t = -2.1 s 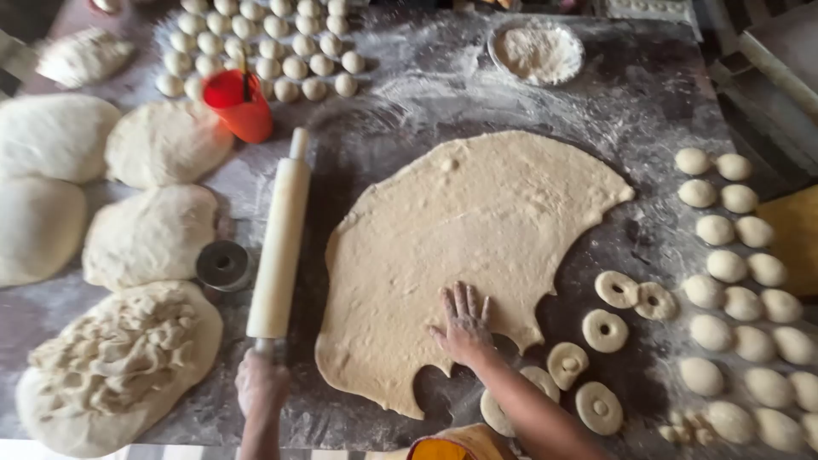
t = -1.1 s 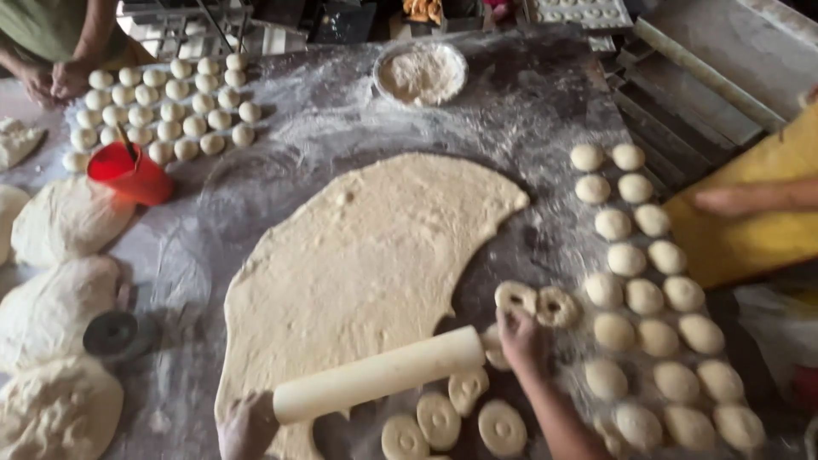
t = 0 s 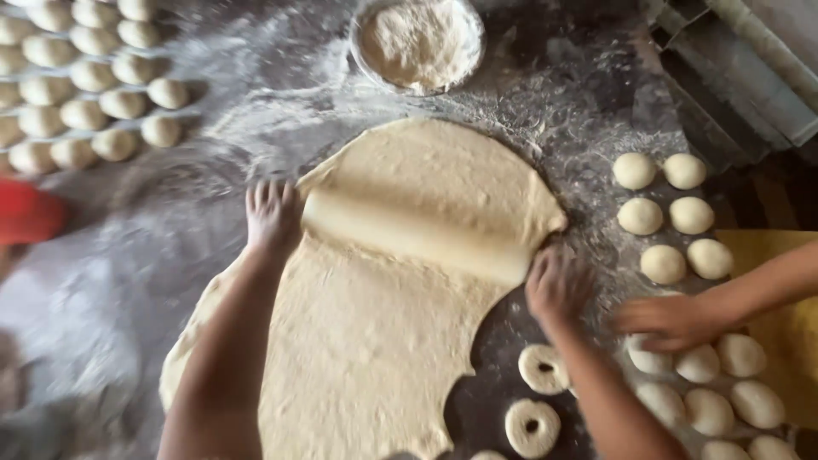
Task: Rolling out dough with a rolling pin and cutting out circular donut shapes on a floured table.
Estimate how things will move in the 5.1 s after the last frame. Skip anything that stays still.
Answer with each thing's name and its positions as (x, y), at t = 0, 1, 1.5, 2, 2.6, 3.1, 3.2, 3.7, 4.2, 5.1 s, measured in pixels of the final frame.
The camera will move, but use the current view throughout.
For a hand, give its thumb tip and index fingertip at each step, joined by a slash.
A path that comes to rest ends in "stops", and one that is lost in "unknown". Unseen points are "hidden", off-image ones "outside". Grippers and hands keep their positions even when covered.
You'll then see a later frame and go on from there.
cream rolling pin: (415, 239) (332, 348) (271, 188) (359, 414) (232, 387) (198, 390) (232, 414) outside (342, 234) (388, 377)
left hand: (297, 202)/(293, 185) (191, 398)/(183, 389) (167, 256)/(132, 240) outside outside outside outside outside (212, 256)/(203, 253) (267, 416)/(261, 389)
right hand: (543, 256)/(549, 256) (437, 272)/(451, 278) (379, 124)/(390, 124) (457, 314)/(470, 314) (284, 242)/(300, 240) (239, 251)/(252, 249) (290, 268)/(306, 265) (480, 367)/(495, 369) (461, 175)/(473, 189) (509, 328)/(518, 328)

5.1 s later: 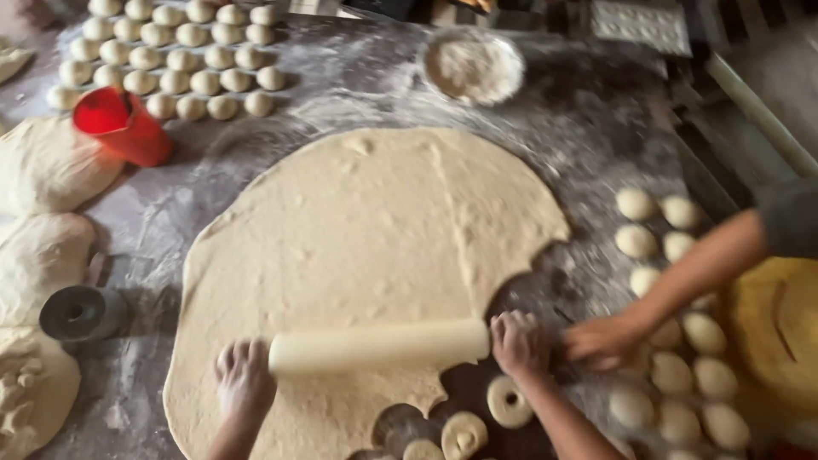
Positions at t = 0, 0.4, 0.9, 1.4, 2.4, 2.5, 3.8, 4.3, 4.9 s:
cream rolling pin: (380, 346) (398, 303) (470, 126) (417, 224) (501, 176) (508, 164) (248, 453) outside (271, 407)
left hand: (264, 367)/(264, 341) (283, 289)/(287, 273) (375, 100)/(378, 88) (325, 196)/(333, 173) (404, 130)/(414, 119) (413, 120)/(422, 107) (120, 421)/(141, 400) outside outside
right hand: (494, 317)/(503, 321) (514, 303)/(518, 307) (567, 142)/(573, 147) (528, 259)/(535, 264) (613, 220)/(618, 228) (619, 204)/(621, 213) outside outside (332, 280)/(340, 283)

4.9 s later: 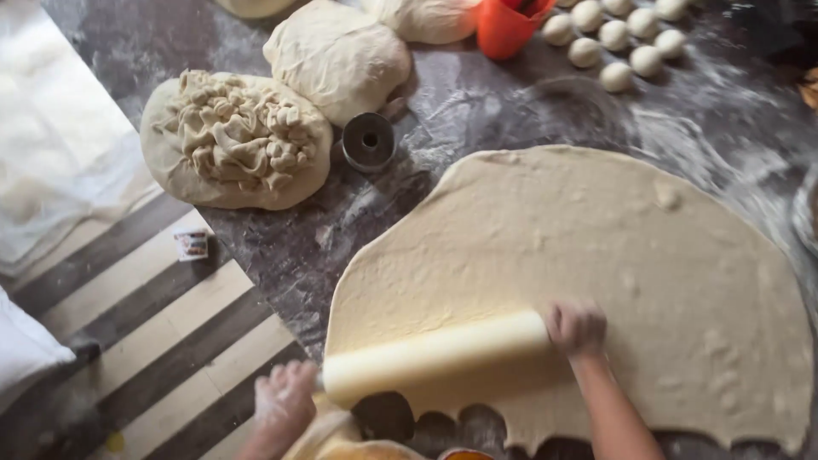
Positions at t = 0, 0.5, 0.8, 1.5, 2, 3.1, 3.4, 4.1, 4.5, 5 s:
cream rolling pin: (435, 354) (391, 244) (435, 377) (539, 342) (610, 180) (624, 348) (723, 247) (531, 323) (433, 416) (512, 382)
left hand: (303, 392)/(314, 372) (276, 292)/(280, 284) (306, 402)/(305, 380) (420, 275)/(422, 270) (506, 138)/(507, 118) (509, 239)/(521, 230) (656, 152)/(654, 139) (447, 215)/(463, 210) (343, 281)/(362, 272) (466, 242)/(477, 243)
right hand: (556, 308)/(557, 316) (489, 197)/(493, 201) (548, 320)/(554, 325) (638, 369)/(635, 389) (711, 222)/(711, 228) (705, 432)/(685, 454) (790, 347)/(785, 361) (590, 422)/(584, 434) outside outside

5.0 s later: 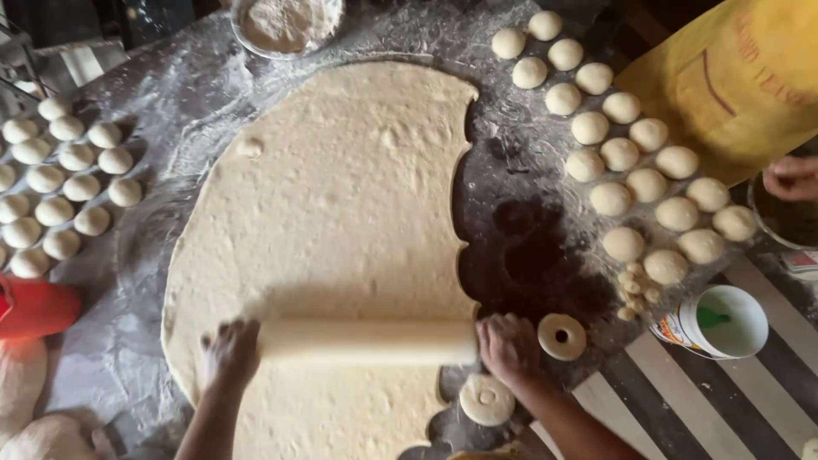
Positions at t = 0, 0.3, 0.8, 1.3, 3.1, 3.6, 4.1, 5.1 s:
cream rolling pin: (368, 341) (390, 186) (401, 185) (359, 440) outside stops
large rolled dough sheet: (332, 256) (332, 256) (332, 256) (332, 256) (332, 256) (332, 256) (358, 263) (366, 257)
left hand: (252, 340)/(257, 327) (279, 169)/(286, 150) (289, 173)/(297, 156) outside/(235, 446) unknown
right hand: (480, 324)/(487, 332) (500, 170)/(508, 174) (508, 184)/(513, 190) (468, 399)/(474, 398) (506, 330)/(503, 321) (473, 352)/(477, 331) (450, 248)/(479, 215) (466, 245)/(464, 241)

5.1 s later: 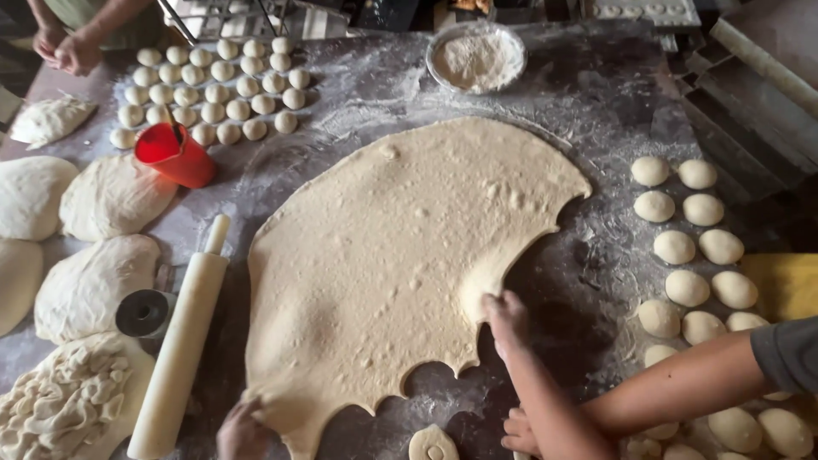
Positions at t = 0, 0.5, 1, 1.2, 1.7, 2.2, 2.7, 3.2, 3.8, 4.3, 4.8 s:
large rolled dough sheet: (403, 262) (387, 243) (377, 255) stops
raw dough donut ring: (433, 446) (433, 446) (433, 446) (433, 446) (412, 446) (429, 441) (468, 429) (527, 354) (571, 277) stops
bunch of small dough scraps: (628, 442) (628, 442) (628, 442) (628, 442) (628, 442) (628, 442) (628, 442) (628, 442) (611, 418) (517, 414) (422, 409)
right hand: (492, 296)/(492, 292) (514, 206)/(546, 198) (555, 218)/(564, 213) (494, 298)/(492, 292) (422, 442)/(428, 435) (440, 414)/(430, 394) (476, 403)/(468, 383) (550, 349)/(543, 334) (586, 441)/(630, 412) unknown

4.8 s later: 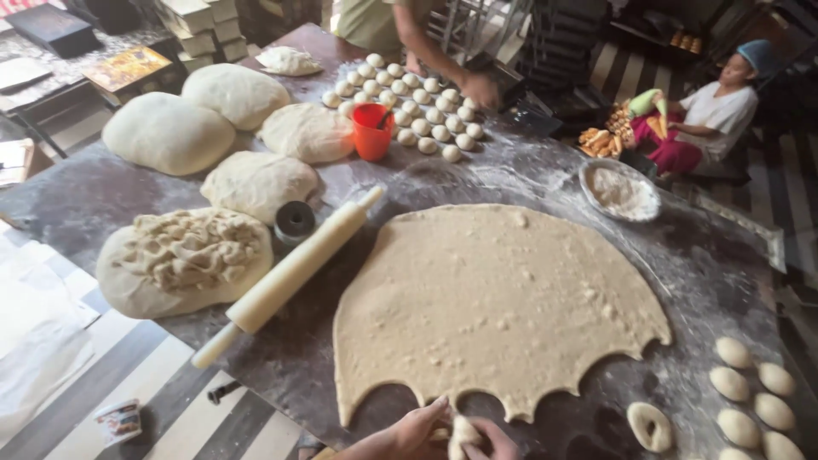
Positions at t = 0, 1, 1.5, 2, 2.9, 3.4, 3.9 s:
round metal donut cutter: (294, 222) (294, 222) (294, 222) (306, 213) (361, 280) (405, 385) outside
left hand: (445, 399)/(463, 418) (217, 242)/(203, 220) unknown
right hand: (454, 435)/(456, 414) (386, 363)/(386, 374) unknown

